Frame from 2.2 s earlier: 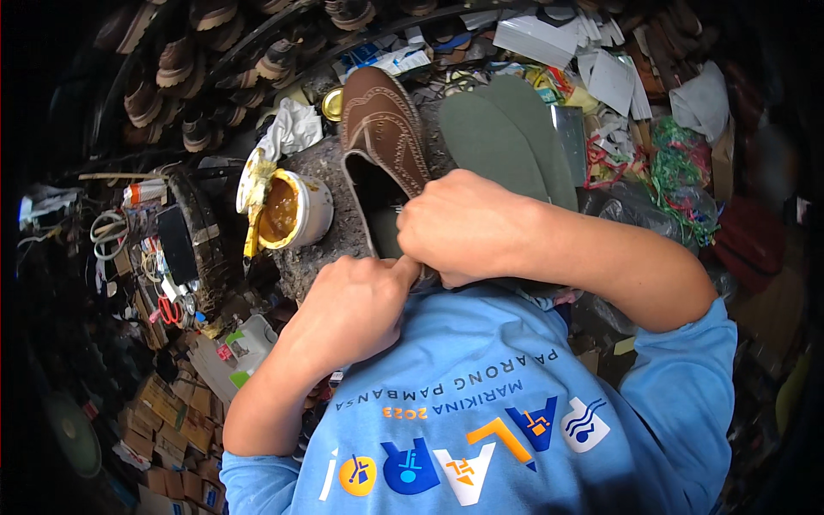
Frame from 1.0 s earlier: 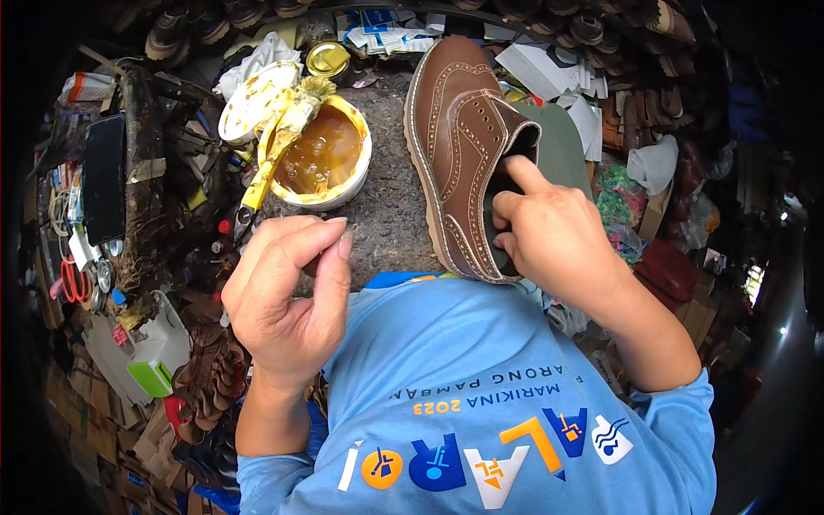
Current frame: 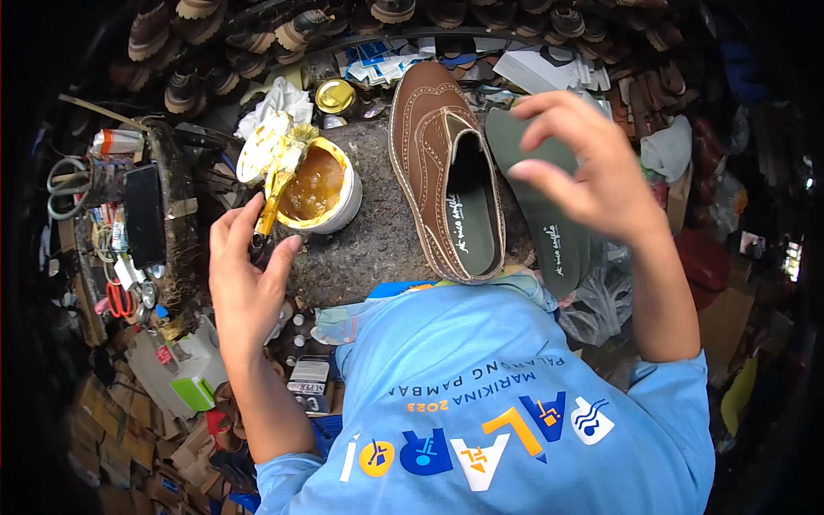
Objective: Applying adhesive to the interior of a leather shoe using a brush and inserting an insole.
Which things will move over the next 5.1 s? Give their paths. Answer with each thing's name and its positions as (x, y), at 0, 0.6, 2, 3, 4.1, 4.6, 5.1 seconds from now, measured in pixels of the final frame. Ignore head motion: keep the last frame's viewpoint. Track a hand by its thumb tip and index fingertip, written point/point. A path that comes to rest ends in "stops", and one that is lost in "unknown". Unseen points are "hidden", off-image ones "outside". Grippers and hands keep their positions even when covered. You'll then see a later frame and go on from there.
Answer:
brown leather brogue shoe with green insole: (447, 170) (452, 167) (451, 168) (462, 170) stops
yellow-handled glue brush: (279, 187) (213, 139) (264, 266) (466, 268) (460, 234) (461, 239) (473, 230)
left hand: (286, 241)/(257, 196) (167, 211)/(164, 171) (221, 240)/(228, 250) (463, 276)/(468, 261) (455, 243)/(465, 235) (450, 248)/(456, 243) (479, 233)/(476, 241)
right hand: (524, 174)/(538, 145) (487, 163)/(472, 158) (477, 146)/(453, 142) (502, 160)/(449, 146) (490, 161)/(446, 150) (485, 160)/(441, 149) (493, 154)/(447, 150)

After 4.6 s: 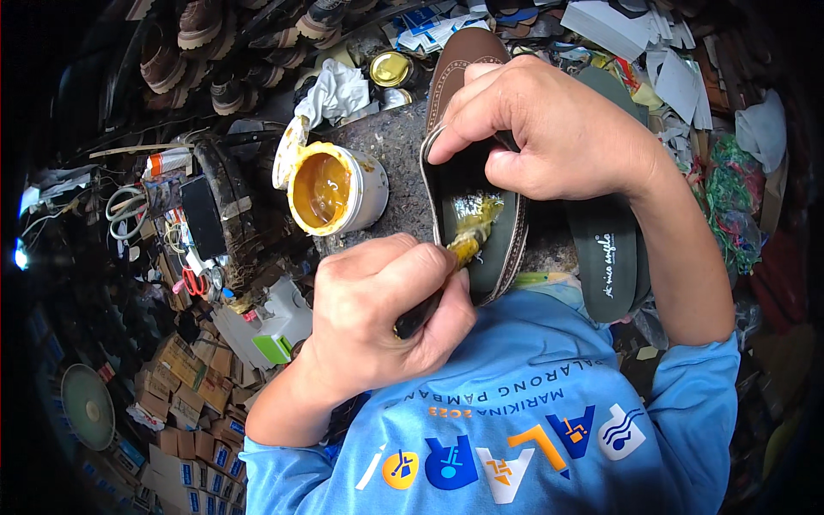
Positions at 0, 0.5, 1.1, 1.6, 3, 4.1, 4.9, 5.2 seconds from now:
brown leather brogue shoe with green insole: (474, 161) (475, 164) (480, 166) (471, 151) (490, 164) (486, 169) (482, 172) (477, 170)
yellow-handled glue brush: (451, 264) (465, 255) (463, 198) (473, 240) (467, 219) (469, 244) (476, 254) (482, 266)
left hand: (444, 270)/(450, 265) (475, 257)/(470, 267) (463, 201)/(461, 192) (470, 255)/(460, 253) (402, 262)/(456, 254) (456, 295)/(484, 272) (485, 262)/(472, 284) (485, 283)/(483, 284)
right hand: (501, 154)/(442, 146) (511, 146)/(450, 147) (530, 146)/(467, 144) (543, 156)/(478, 148) (499, 161)/(450, 156) (495, 150)/(443, 151) (490, 146)/(441, 150) (497, 150)/(441, 151)

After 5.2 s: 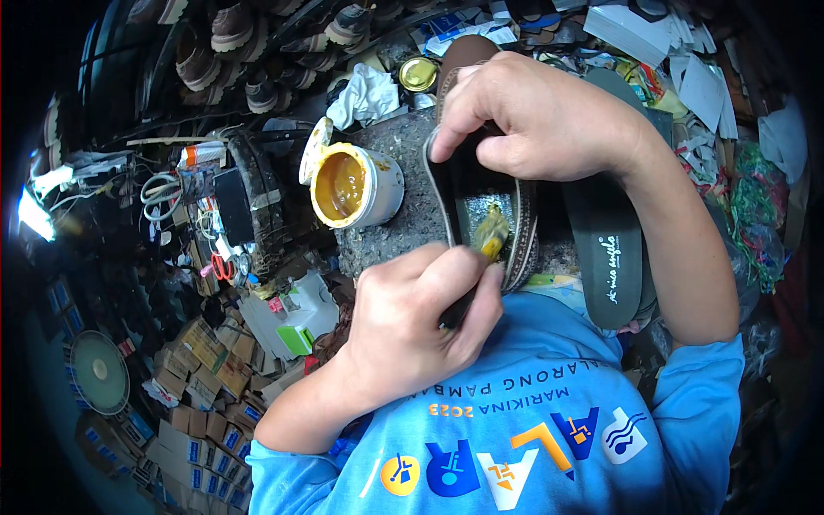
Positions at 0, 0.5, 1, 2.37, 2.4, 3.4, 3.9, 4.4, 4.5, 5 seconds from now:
brown leather brogue shoe with green insole: (480, 167) (481, 161) (482, 160) (480, 160) (483, 161) (489, 162) (482, 157) (477, 170) (472, 170) (445, 145)
yellow-handled glue brush: (479, 257) (471, 234) (472, 233) (441, 248) (442, 248) (479, 243) (491, 229) (264, 212) (299, 189) (331, 188)
left hand: (481, 273)/(478, 274) (476, 223)/(472, 215) (474, 217)/(470, 213) (427, 253)/(466, 260) (426, 252)/(465, 261) (443, 306)/(481, 290) (479, 275)/(499, 257) (236, 274)/(231, 247) (293, 239)/(280, 219) (488, 319)/(451, 274)
right hand: (498, 148)/(448, 150) (520, 148)/(461, 146) (514, 144)/(460, 146) (516, 151)/(460, 158) (517, 153)/(464, 157) (506, 150)/(459, 153) (513, 143)/(462, 149) (526, 164)/(479, 168) (518, 181)/(470, 184) (465, 143)/(418, 136)

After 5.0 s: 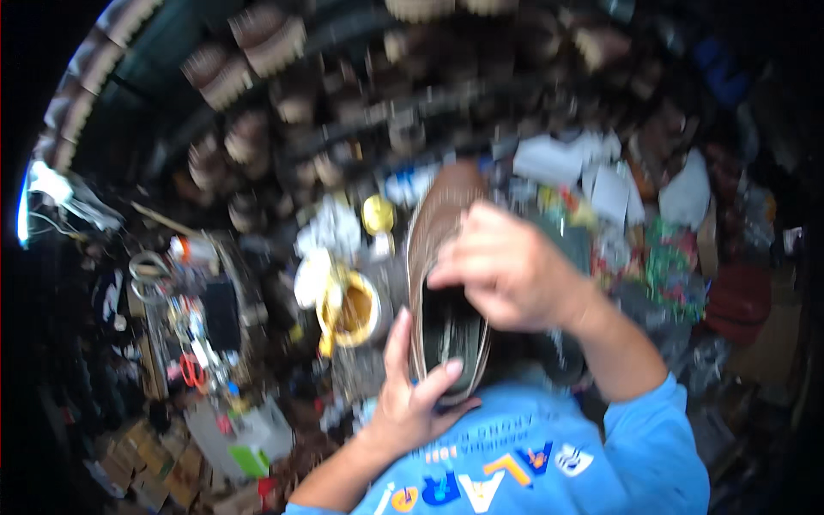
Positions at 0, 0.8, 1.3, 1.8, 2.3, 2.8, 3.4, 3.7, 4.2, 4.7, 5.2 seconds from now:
yellow-handled glue brush: (330, 313) (330, 313) (330, 313) (330, 313) (330, 313) (330, 313) (330, 313) (330, 313) (330, 313) (330, 313) (306, 317)
brown leather brogue shoe with white footbed: hidden hidden hidden hidden (469, 292) (467, 304) (464, 299) (465, 300) (463, 300) (463, 297) (452, 306)
right hand: (467, 282)/(445, 279) (658, 204)/(675, 180) (611, 278)/(617, 261) (637, 302)/(644, 287) (516, 306)/(519, 286) (486, 286)/(481, 242) (487, 274)/(490, 240) (485, 279)/(484, 248) (483, 291)/(466, 292) (466, 265)/(457, 260) (462, 269)/(445, 276)

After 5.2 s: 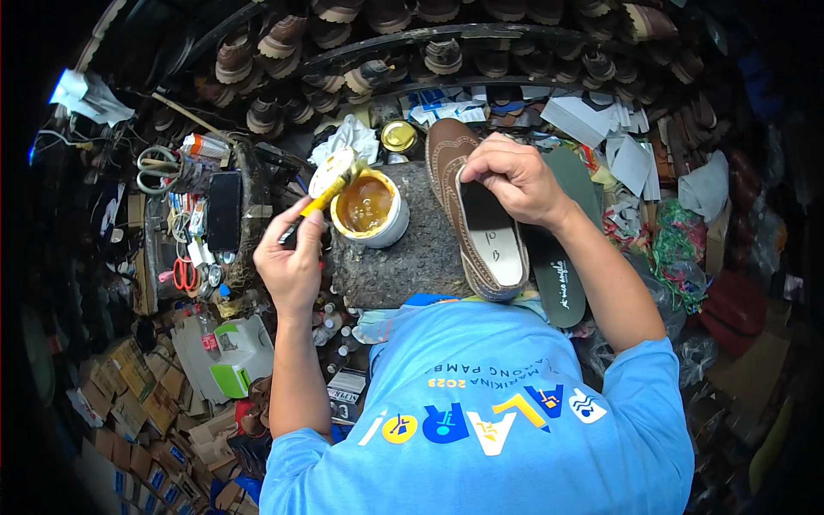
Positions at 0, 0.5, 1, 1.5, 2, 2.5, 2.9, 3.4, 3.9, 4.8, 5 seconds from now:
yellow-handled glue brush: (318, 206) (329, 204) (315, 256) (127, 172) (298, 258) (395, 261) (445, 262) (484, 263) (481, 265) stops
brown leather brogue shoe with white footbed: (474, 209) (475, 205) (477, 207) (481, 210) (475, 207) (480, 208) (484, 205) (478, 208) (490, 196) (474, 213) (475, 212)
left hand: (311, 215)/(307, 199) (321, 199)/(318, 199) (282, 226)/(287, 241) (77, 225)/(100, 225) (191, 324)/(219, 263) (498, 251)/(493, 245) (485, 233)/(484, 230) (490, 254)/(483, 259) (492, 238)/(479, 250) (468, 272)/(487, 265) (469, 270)/(489, 271)
right hand: (487, 178)/(470, 179) (485, 174)/(467, 169) (490, 181)/(467, 175) (504, 191)/(473, 178) (496, 183)/(458, 169) (507, 190)/(464, 175) (509, 186)/(473, 176) (504, 187)/(469, 178) (508, 188)/(482, 176) (497, 196)/(460, 188) (494, 197)/(453, 188)

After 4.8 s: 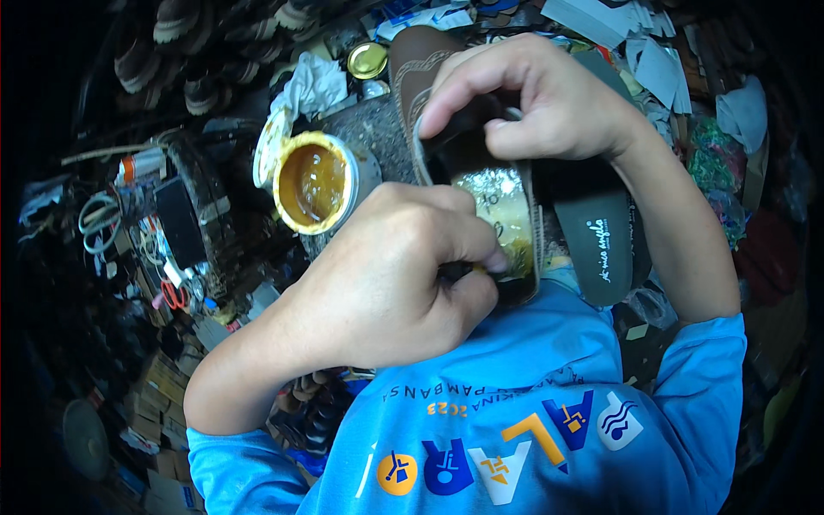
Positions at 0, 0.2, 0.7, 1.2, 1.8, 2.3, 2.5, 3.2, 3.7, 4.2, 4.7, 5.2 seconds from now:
yellow-handled glue brush: (476, 267) (484, 267) (482, 213) (485, 239) (488, 209) (472, 176) (467, 164) hidden hidden hidden hidden hidden
brown leather brogue shoe with white footbed: (470, 161) (476, 160) (484, 160) (474, 161) (479, 160) (482, 155) (479, 153) (487, 156) (503, 182) (499, 163) (498, 163) (492, 165)
left hand: (463, 279)/(493, 263) (465, 276)/(497, 269) (449, 277)/(488, 250) (475, 295)/(482, 274) (484, 272)/(479, 256) (466, 198)/(460, 188) (472, 213)/(465, 196) (463, 171)/(456, 163) (504, 181)/(479, 166) (508, 238)/(488, 230) (491, 186)/(481, 182) (454, 151)/(446, 150)
right hand: (500, 139)/(436, 136) (496, 141)/(426, 137) (491, 127)/(427, 110) (502, 116)/(433, 103) (484, 118)/(415, 100) (487, 115)/(415, 99) (486, 122)/(413, 105) (489, 119)/(418, 105) (500, 106)/(466, 77) (525, 100)/(466, 73) (505, 113)/(432, 101) (483, 112)/(413, 101)

